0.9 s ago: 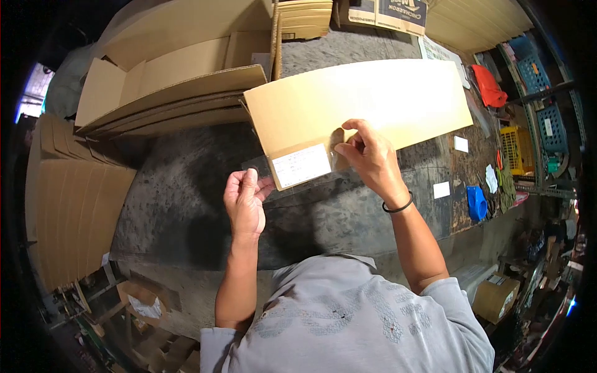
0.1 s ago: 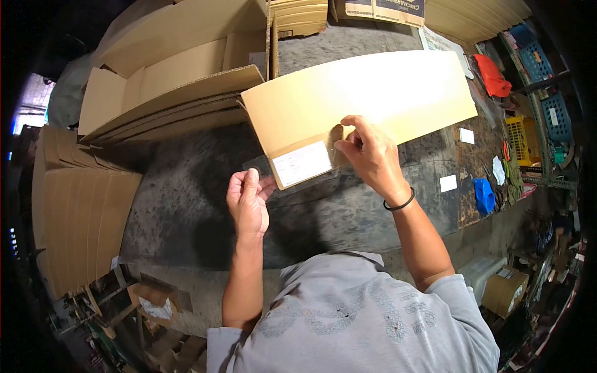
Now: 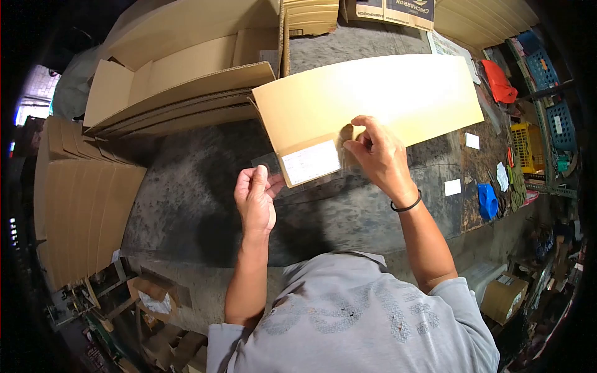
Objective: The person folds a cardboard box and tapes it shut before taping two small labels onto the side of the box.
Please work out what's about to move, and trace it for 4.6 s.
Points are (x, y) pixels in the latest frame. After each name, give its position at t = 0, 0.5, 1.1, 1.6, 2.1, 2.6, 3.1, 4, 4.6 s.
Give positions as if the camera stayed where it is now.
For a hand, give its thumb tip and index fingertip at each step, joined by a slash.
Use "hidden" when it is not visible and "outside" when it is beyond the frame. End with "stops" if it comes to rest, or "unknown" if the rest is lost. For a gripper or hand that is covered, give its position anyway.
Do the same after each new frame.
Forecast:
long cardboard box: (368, 104) (368, 104) (367, 106) (356, 110) (356, 109) (406, 138) (408, 136) (402, 135) (397, 136)
strip of clear tape: (308, 163) (313, 161) (315, 158) (322, 160) (328, 165) (379, 207) (372, 202) (362, 208) (367, 204)
left hand: (259, 167)/(261, 171) (261, 168)/(263, 171) (259, 163)/(263, 170) (278, 162)/(282, 168) (257, 113)/(248, 103) (314, 136)/(312, 153) (316, 135)/(311, 148) stops
right hand: (353, 146)/(357, 125) (377, 134)/(384, 114) (360, 160)/(370, 121) unknown

